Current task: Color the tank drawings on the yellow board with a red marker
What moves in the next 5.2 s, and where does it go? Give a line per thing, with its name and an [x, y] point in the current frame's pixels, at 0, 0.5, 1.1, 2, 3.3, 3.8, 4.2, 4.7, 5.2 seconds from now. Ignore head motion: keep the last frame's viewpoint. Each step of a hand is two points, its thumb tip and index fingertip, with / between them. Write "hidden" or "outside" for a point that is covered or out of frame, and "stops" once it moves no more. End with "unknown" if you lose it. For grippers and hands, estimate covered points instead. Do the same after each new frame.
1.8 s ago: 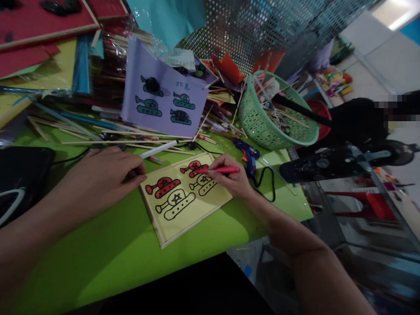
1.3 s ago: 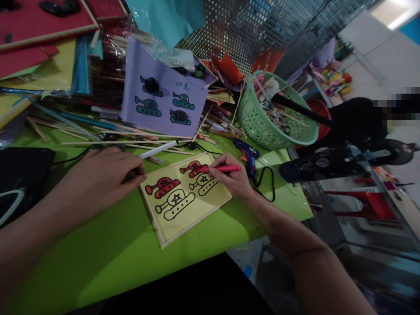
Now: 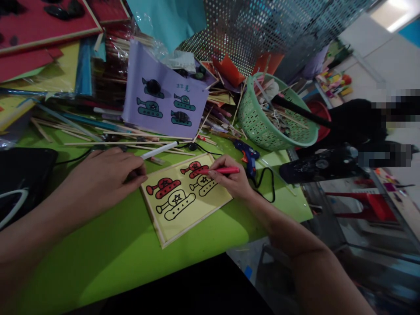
red marker: [219, 171] [220, 172] [221, 170] [220, 171] [228, 165] [226, 166] [222, 169] [217, 170] [218, 170]
right hand: [205, 172]/[211, 171] [206, 173]/[212, 173] [207, 170]/[213, 171] [206, 172]/[211, 172] [215, 162]/[221, 164] [213, 165]/[218, 166] [208, 169]/[213, 169] [202, 172]/[209, 171] [204, 171]/[210, 172]

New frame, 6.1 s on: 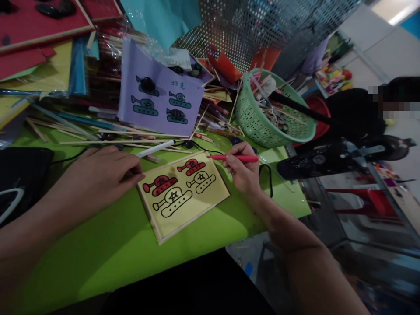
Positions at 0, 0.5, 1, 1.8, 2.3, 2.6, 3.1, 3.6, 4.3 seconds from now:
red marker: [233, 158] [236, 159] [231, 160] [213, 179] stops
right hand: [225, 154]/[228, 157] [227, 157]/[231, 157] [224, 159]/[225, 157] [201, 185]/[208, 180] [200, 184]/[207, 180] stops

